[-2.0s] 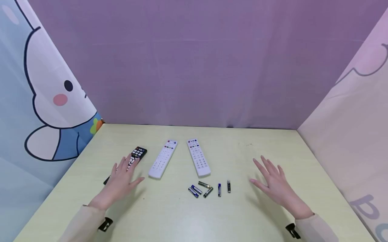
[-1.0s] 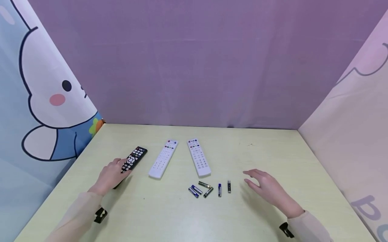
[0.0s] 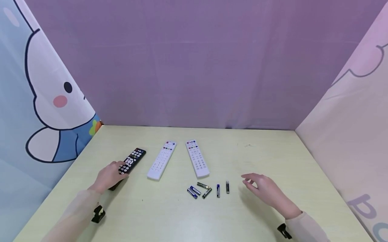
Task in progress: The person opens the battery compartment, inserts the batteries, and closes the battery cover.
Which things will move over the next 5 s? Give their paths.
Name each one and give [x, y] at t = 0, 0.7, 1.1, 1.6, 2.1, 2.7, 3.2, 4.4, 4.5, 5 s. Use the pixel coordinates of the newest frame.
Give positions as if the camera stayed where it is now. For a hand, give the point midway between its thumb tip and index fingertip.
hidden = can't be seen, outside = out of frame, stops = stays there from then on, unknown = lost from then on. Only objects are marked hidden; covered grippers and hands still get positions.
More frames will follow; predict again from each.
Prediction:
black remote control: [128, 167] [132, 163] [139, 159] [148, 155] [161, 155] [169, 157] [174, 160] [182, 158] [182, 159] [185, 161]
left hand: [124, 171] [129, 165] [136, 160] [144, 157] [156, 157] [165, 161] [172, 164] [175, 159] [171, 156] [159, 148]
right hand: [242, 180] [241, 181] [239, 182] [233, 182] [221, 183] [202, 182] [195, 180] [199, 177] [199, 177] [203, 179]

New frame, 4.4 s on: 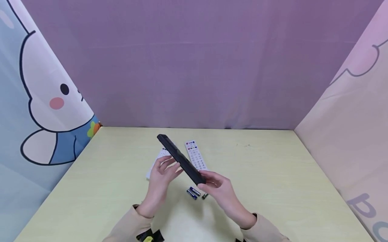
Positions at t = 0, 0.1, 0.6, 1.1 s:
left hand: [174, 161] [170, 158] [158, 150] [161, 152]
right hand: [198, 179] [199, 179] [202, 180] [203, 185]

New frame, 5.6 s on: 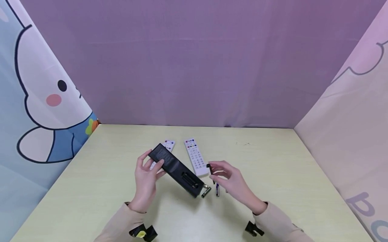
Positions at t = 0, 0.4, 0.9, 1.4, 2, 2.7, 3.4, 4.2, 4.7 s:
black remote control: hidden [169, 170] [162, 169] [157, 170] [155, 170] [155, 171] stops
black battery cover: hidden [225, 168] [237, 173] [241, 175] [241, 175] [239, 175] hidden hidden hidden

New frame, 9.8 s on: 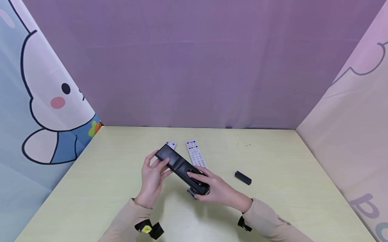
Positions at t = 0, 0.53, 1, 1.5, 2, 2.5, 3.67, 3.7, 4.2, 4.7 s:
black remote control: [182, 169] [180, 171] [173, 173] [169, 173] [165, 174] [162, 175] [163, 175] [163, 175] [165, 175] [171, 175]
black battery: [193, 179] [192, 181] [184, 182] [179, 182] [175, 183] [173, 183] [174, 184] [174, 184] [176, 184] [181, 185]
blue and silver battery: [218, 192] [218, 192] [218, 192] [218, 192] [218, 192] [218, 191] [219, 188] [219, 188] [215, 187] [208, 183]
left hand: [161, 156] [158, 157] [151, 160] [146, 160] [142, 162] [140, 162] [141, 163] [141, 163] [144, 162] [149, 162]
right hand: [191, 185] [197, 177] [207, 176] [215, 181] [218, 187] [218, 191] [218, 192] [217, 192] [213, 190] [207, 186]

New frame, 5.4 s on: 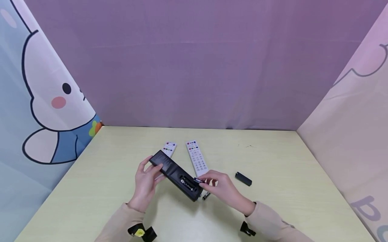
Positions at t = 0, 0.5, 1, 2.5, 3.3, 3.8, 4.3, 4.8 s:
blue and silver battery: [199, 181] [199, 182] [199, 184] [194, 185] [193, 184] [193, 185] [192, 186] [190, 187]
right hand: [198, 183] [197, 184] [195, 187] [196, 188] [194, 189] [196, 188] [207, 182] [223, 173]

